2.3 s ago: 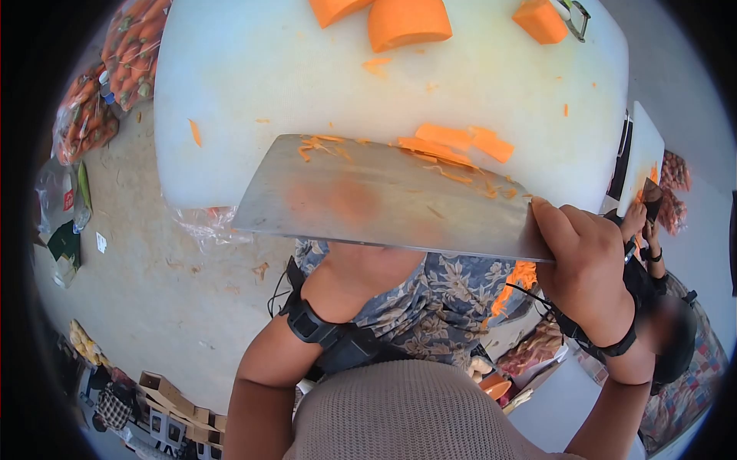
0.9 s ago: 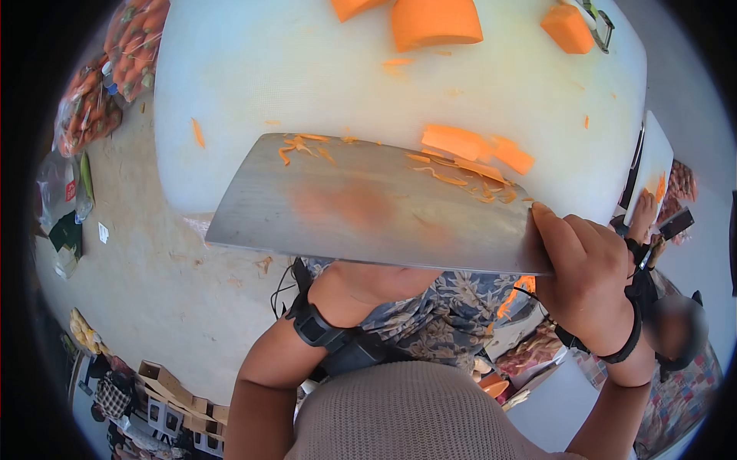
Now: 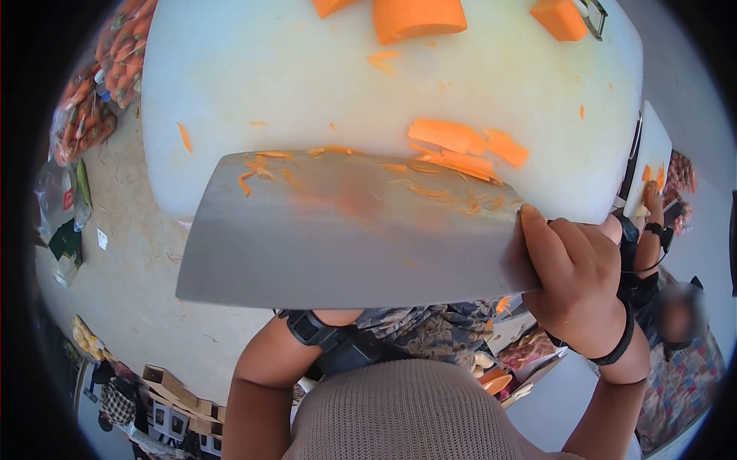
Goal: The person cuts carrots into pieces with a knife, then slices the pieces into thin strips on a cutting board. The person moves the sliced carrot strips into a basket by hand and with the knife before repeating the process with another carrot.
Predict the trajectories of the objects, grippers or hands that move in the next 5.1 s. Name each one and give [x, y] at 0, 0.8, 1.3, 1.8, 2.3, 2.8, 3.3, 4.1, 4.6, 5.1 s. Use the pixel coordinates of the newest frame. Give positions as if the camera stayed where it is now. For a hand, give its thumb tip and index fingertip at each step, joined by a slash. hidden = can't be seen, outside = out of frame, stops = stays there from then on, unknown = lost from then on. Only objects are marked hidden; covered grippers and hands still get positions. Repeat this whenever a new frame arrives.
steel cleaver: [359, 230] [369, 193] [386, 236] [384, 242] [337, 206] [373, 199] [382, 242] [380, 246] [376, 237] [360, 205]
left hand: [396, 251]/[398, 228] [432, 229]/[440, 207] [404, 254]/[403, 224] [404, 253]/[403, 223] [426, 235]/[428, 200] [428, 230]/[442, 209] [385, 243]/[390, 226] [386, 243]/[391, 225] [391, 245]/[396, 229] [419, 226]/[426, 208]
right hand: [537, 255]/[528, 212] [535, 239]/[536, 218] [558, 285]/[550, 230] [553, 264]/[546, 222] [513, 237]/[508, 204] [541, 244]/[534, 208] [554, 277]/[548, 233] [557, 273]/[549, 225] [557, 276]/[548, 222] [537, 250]/[544, 245]

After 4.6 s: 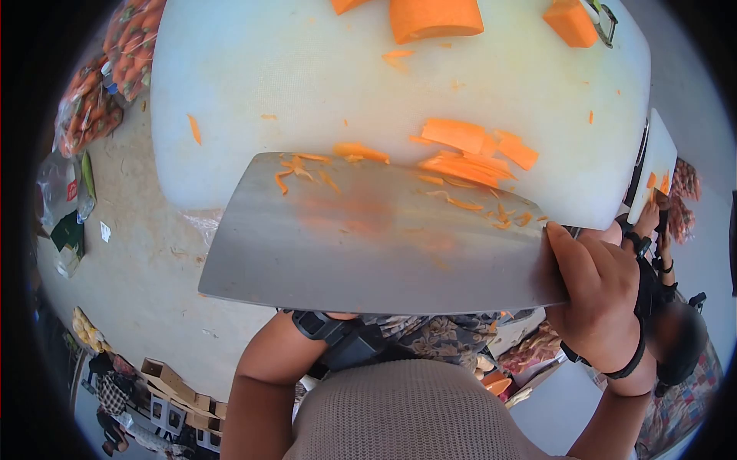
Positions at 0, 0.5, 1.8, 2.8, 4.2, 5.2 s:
steel cleaver: [386, 236] [371, 203] [365, 194] [385, 212] [378, 185] [355, 188]
left hand: [399, 244]/[405, 228] [428, 226]/[436, 209] [430, 206]/[434, 184] [415, 233]/[420, 210] [429, 221]/[446, 203] [438, 216]/[442, 193]
right hand: [562, 278]/[555, 225] [544, 252]/[551, 247] [520, 248]/[529, 245] [555, 284]/[547, 228] [550, 271]/[535, 233] [517, 251]/[530, 256]

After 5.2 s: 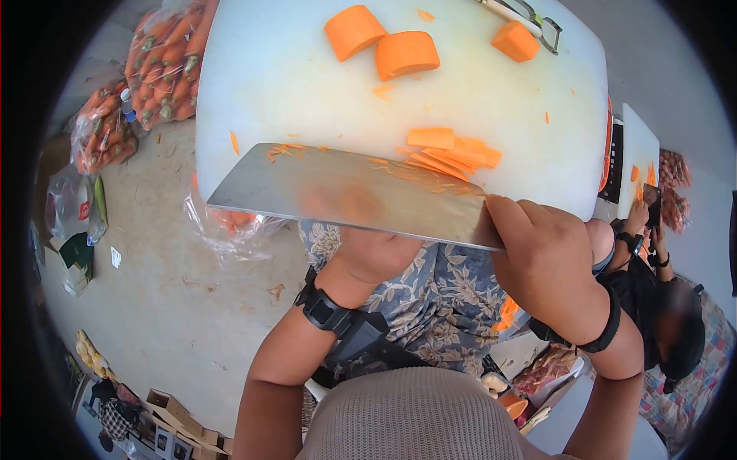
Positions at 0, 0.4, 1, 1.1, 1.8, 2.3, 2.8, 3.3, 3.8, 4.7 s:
steel cleaver: [359, 192] [378, 204] [376, 203] [370, 196] [368, 204] [378, 211] [379, 195] [352, 160] [369, 196] [386, 194]
left hand: [428, 216]/[428, 195] [419, 221]/[421, 193] [418, 220]/[427, 203] [416, 217]/[429, 205] [425, 231]/[416, 194] [414, 227]/[417, 197] [417, 215]/[431, 204] [422, 203]/[429, 192] [417, 208]/[430, 195] [415, 213]/[428, 201]
right hand: [494, 231]/[504, 231] [524, 248]/[521, 237] [532, 247]/[510, 216] [526, 240]/[505, 212] [509, 238]/[520, 239] [535, 258]/[515, 219] [535, 246]/[516, 221] [489, 209]/[480, 195] [517, 242]/[520, 240] [534, 255]/[519, 228]

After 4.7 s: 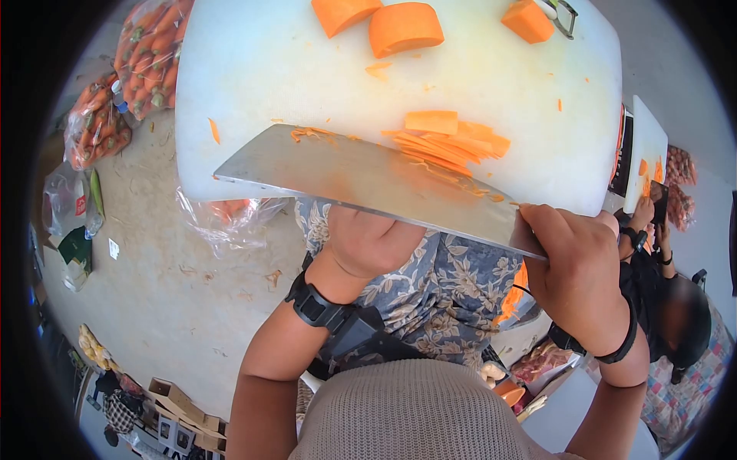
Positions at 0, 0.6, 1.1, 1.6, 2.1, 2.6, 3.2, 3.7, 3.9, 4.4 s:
steel cleaver: [382, 182] [362, 159] [376, 146] [392, 162] [392, 165] [361, 129] [385, 152] [361, 130] [343, 134] [568, 108]
left hand: [414, 203]/[428, 191] [422, 191]/[431, 178] [417, 194]/[431, 179] [413, 195]/[429, 181] [412, 198]/[427, 181] [420, 192]/[433, 177] [416, 196]/[429, 181] [420, 190]/[433, 176] [425, 189]/[435, 179] [431, 176]/[424, 138]
right hand: [541, 252]/[526, 224] [509, 214]/[508, 204] [519, 227]/[519, 214] [528, 241]/[525, 226] [532, 245]/[527, 234] [492, 207]/[494, 195] [518, 240]/[516, 227] [482, 212]/[490, 202] [469, 206]/[485, 199] [588, 198]/[592, 204]

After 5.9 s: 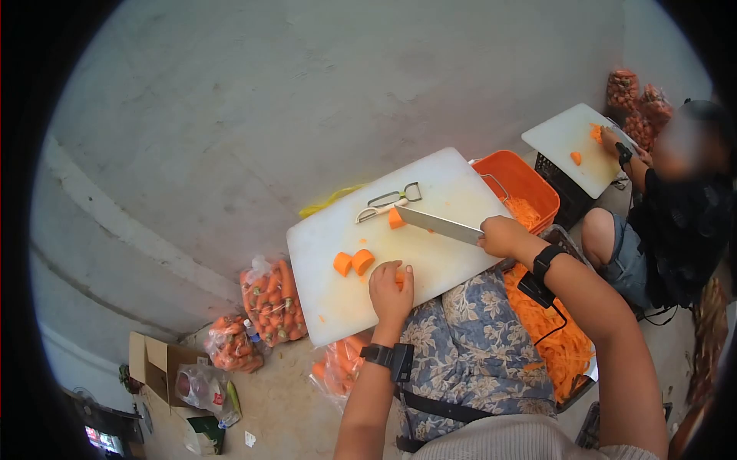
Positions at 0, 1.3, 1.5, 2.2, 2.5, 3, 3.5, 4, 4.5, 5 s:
pile of thin carrot slices: [398, 277] [404, 284] [405, 285] [407, 281] [408, 280] [407, 290] [406, 288] [404, 289] stops
left hand: [406, 269]/[399, 263] [419, 282]/[401, 263] [414, 289]/[392, 267] [415, 288]/[401, 266] [402, 282]/[391, 265] [394, 283]/[388, 275] [396, 273]/[393, 269] [399, 280]/[393, 271] [401, 279]/[396, 269] [395, 276]/[389, 271]

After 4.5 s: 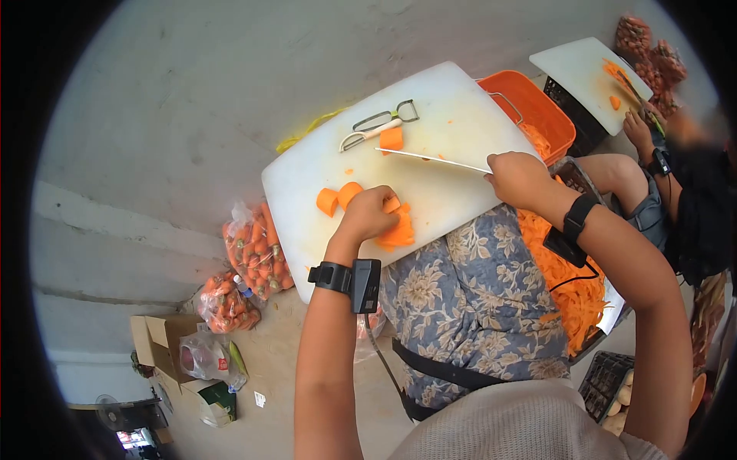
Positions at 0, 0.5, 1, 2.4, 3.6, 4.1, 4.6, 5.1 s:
steel cleaver: [434, 160] [433, 160] [431, 160] [429, 159] [431, 177] [388, 218] [400, 223] [404, 222]
pile of thin carrot slices: [398, 227] [395, 227] [397, 228] [407, 218] [382, 232] [387, 224] [392, 216] [393, 220]
left hand: [396, 216]/[389, 204] [388, 213]/[380, 207] [393, 225]/[387, 210] [417, 222]/[401, 205] [397, 267]/[376, 245] [410, 246]/[397, 226] [406, 249]/[400, 233] [401, 245]/[395, 228]
right hand: [490, 180]/[498, 174] [490, 180]/[497, 175] [488, 180]/[495, 175] [486, 177]/[494, 173] [477, 188]/[491, 183] [443, 207]/[443, 197] [456, 205]/[446, 194] [454, 202]/[449, 195]

